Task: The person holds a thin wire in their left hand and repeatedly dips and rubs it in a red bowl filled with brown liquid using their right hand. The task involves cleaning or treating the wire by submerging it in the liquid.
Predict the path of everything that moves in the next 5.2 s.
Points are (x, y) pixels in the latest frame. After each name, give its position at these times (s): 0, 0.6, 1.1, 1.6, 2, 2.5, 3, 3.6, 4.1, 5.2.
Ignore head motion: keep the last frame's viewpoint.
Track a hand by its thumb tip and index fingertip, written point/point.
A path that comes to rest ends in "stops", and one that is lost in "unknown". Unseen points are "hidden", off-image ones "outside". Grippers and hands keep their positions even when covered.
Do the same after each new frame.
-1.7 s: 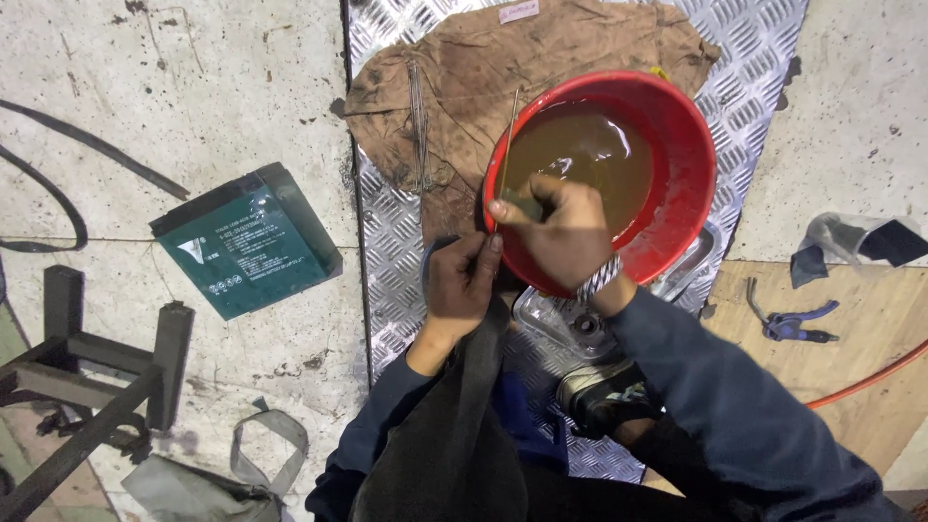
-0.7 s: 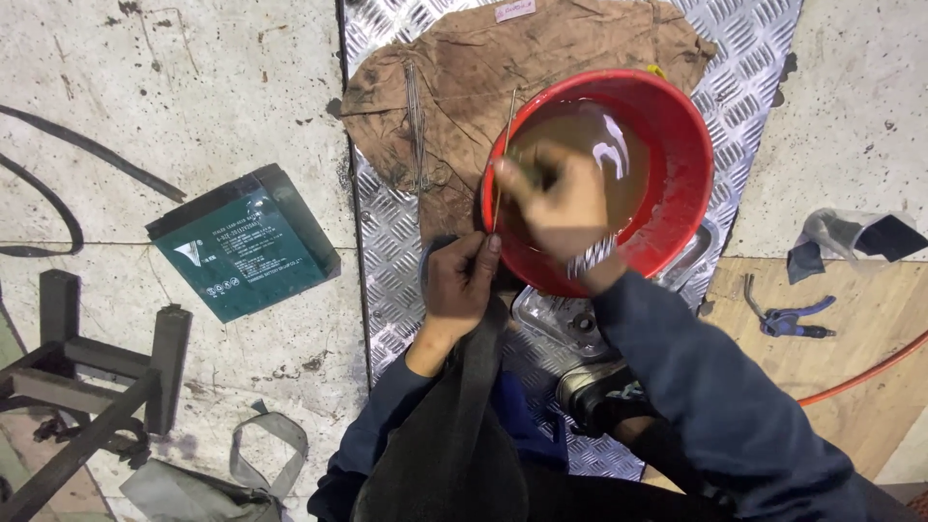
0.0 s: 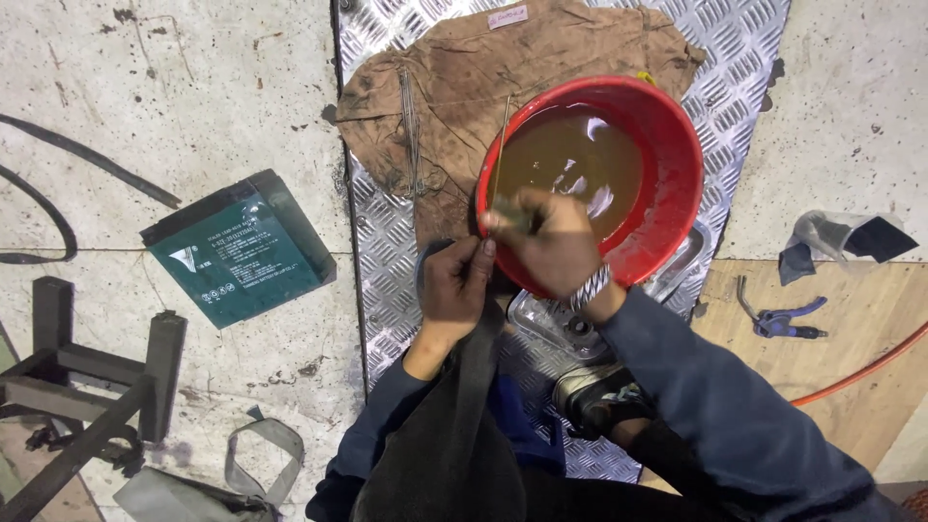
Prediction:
small green abrasive pad: (512, 216) (520, 199) (522, 180) (512, 202) (517, 196) (510, 212) (512, 217) (523, 170) (520, 158) (523, 166)
right hand: (485, 226)/(501, 228) (493, 197)/(511, 207) (485, 172)/(509, 189) (488, 209)/(508, 221) (485, 197)/(509, 209) (480, 221)/(496, 222) (484, 227)/(500, 231) (488, 167)/(507, 176) (494, 150)/(507, 163) (497, 155)/(507, 166)

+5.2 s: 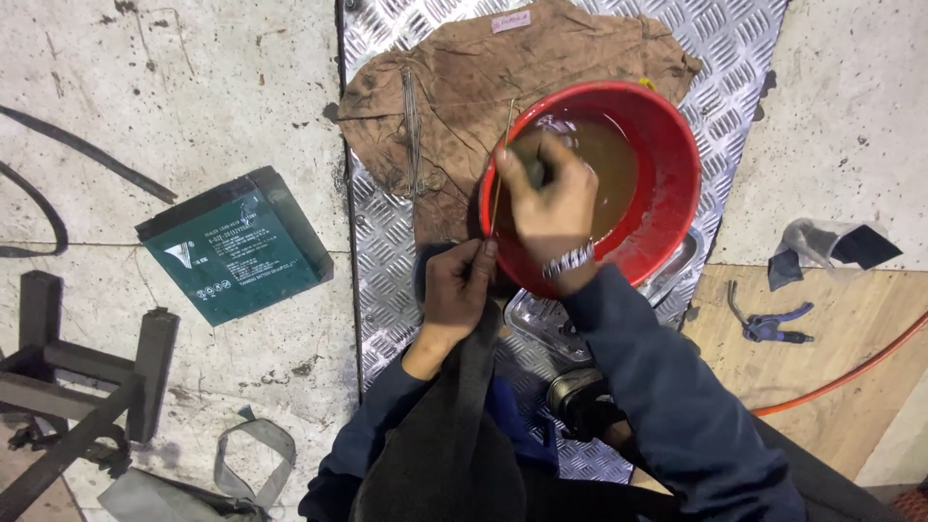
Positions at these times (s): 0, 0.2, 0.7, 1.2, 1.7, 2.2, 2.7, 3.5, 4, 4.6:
thin metal wire spoke: (502, 168) (505, 169) (502, 169) (502, 169) (504, 168) (504, 167) (510, 175) (568, 194) (507, 167) (510, 158)
small green abrasive pad: (529, 162) (528, 187) (521, 210) (526, 183) (528, 159) (528, 170) (568, 148) (584, 209) (569, 203) (527, 197)
left hand: (489, 240)/(492, 283) (489, 240)/(493, 285) (488, 240)/(494, 284) (489, 241)/(493, 285) (491, 240)/(492, 283) (491, 239)/(492, 283) (493, 249)/(482, 287) (550, 244)/(531, 255) (489, 231)/(496, 251) (492, 230)/(497, 267)
right hand: (504, 151)/(513, 162) (503, 174)/(514, 188) (489, 209)/(510, 214) (495, 175)/(515, 185) (503, 157)/(522, 168) (497, 164)/(521, 175) (538, 135)/(551, 148) (585, 218)/(583, 210) (548, 198)/(549, 199) (501, 198)/(512, 190)

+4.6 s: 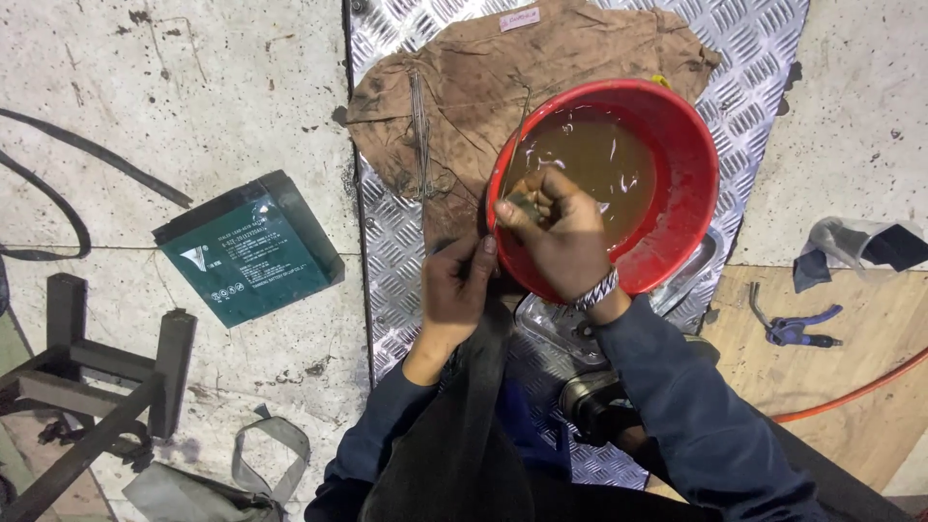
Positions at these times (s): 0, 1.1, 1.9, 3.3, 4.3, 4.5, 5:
small green abrasive pad: (528, 203) (525, 199) (519, 205) (531, 138) (516, 201) (527, 174) (530, 152)
right hand: (501, 204)/(513, 195) (494, 196)/(516, 205) (492, 203)/(517, 216) (506, 137)/(527, 160) (494, 203)/(516, 216) (501, 165)/(523, 185) (501, 144)/(537, 175)

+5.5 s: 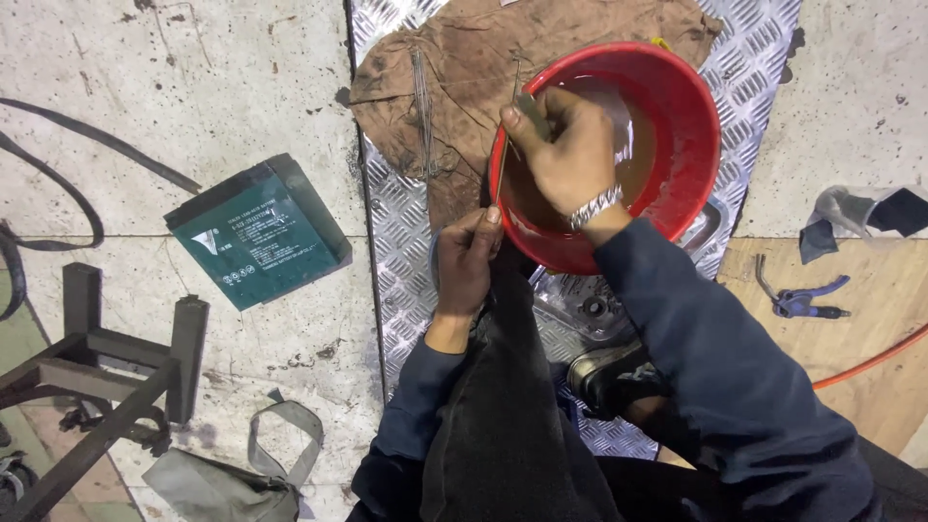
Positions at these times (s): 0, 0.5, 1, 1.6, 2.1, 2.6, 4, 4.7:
small green abrasive pad: (531, 116) (530, 131) (525, 152) (527, 168) (532, 141) (532, 111) (532, 130) (533, 144)
right hand: (509, 114)/(530, 138) (504, 129)/(529, 153) (499, 147)/(530, 166) (496, 165)/(516, 183) (504, 140)/(523, 155) (505, 108)/(550, 135) (503, 130)/(525, 145) (502, 136)/(523, 156)

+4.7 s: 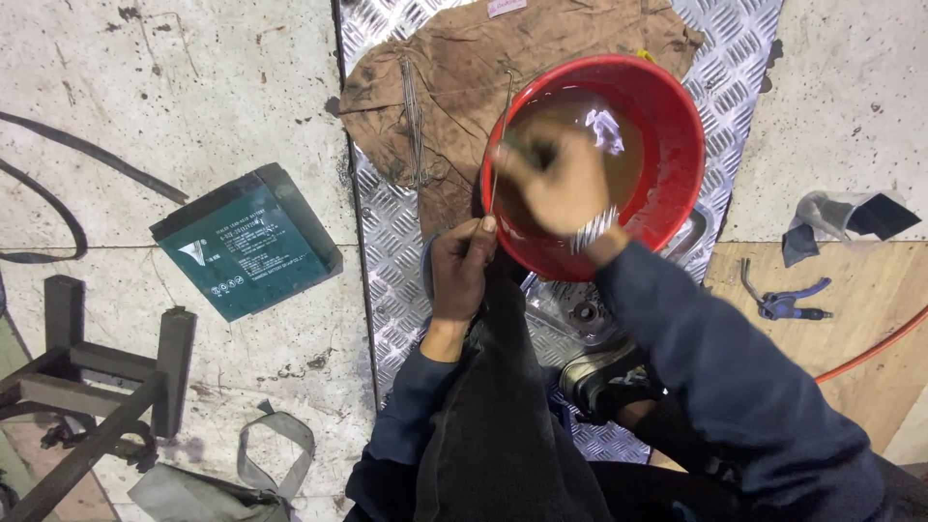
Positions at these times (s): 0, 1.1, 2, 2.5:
thin metal wire spoke: (500, 145) (503, 144) (504, 143) (534, 170)
small green abrasive pad: (525, 154) (522, 169) (520, 176) (595, 152)
left hand: (490, 218)/(489, 261) (491, 214)/(491, 260) (491, 214)/(489, 259) (510, 252)/(499, 271)
right hand: (494, 146)/(515, 165) (494, 167)/(516, 183) (488, 175)/(516, 191) (564, 140)/(580, 144)

